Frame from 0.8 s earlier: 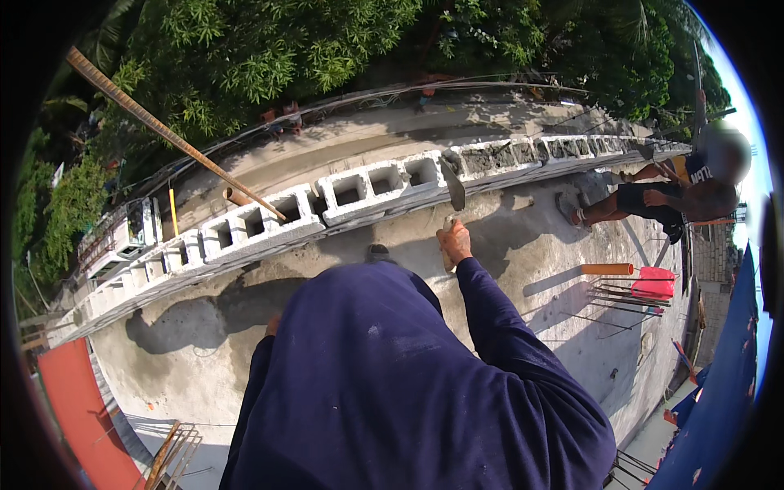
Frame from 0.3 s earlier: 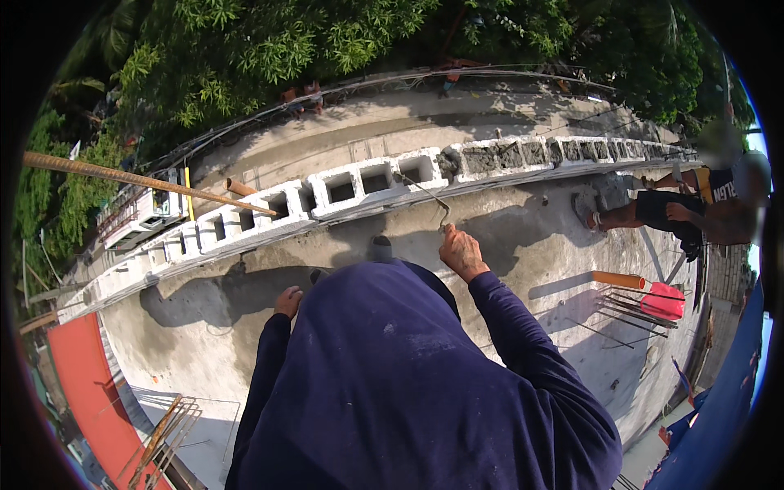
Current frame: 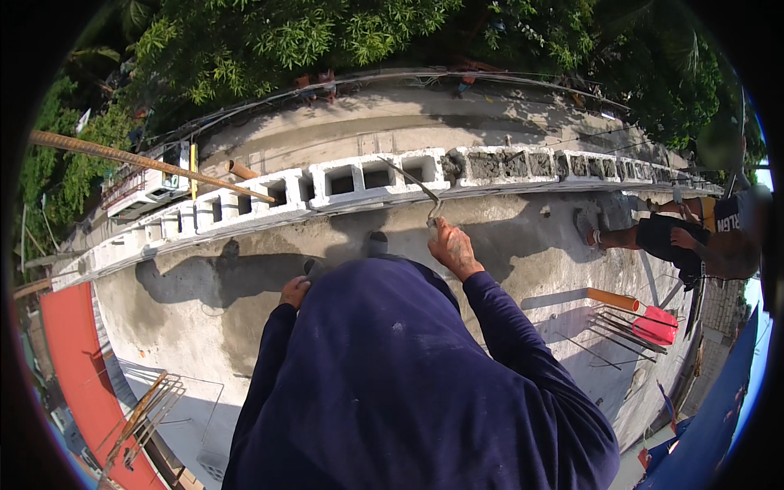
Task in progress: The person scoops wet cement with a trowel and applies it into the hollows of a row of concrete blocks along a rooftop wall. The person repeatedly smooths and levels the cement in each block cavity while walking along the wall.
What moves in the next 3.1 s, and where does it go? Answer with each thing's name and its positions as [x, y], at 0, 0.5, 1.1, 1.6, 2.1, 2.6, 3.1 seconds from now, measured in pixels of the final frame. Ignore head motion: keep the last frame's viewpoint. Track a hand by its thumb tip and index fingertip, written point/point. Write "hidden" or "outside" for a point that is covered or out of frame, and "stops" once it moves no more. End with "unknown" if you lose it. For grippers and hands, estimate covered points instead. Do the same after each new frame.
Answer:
metal masonry trowel: [425, 191] [429, 182] [463, 233] [466, 165] [451, 147] [458, 202] [461, 295]
left hand: [307, 282]/[303, 276] [304, 290]/[301, 286] [295, 284]/[292, 279] [312, 272]/[308, 266] [307, 306]/[308, 306] [294, 287]/[292, 282] [302, 320]/[308, 289]
right hand: [434, 240]/[438, 222] [431, 232]/[440, 218] [464, 274]/[468, 268] [480, 206]/[482, 198] [486, 170]/[485, 163] [458, 255]/[468, 241] [446, 326]/[453, 323]

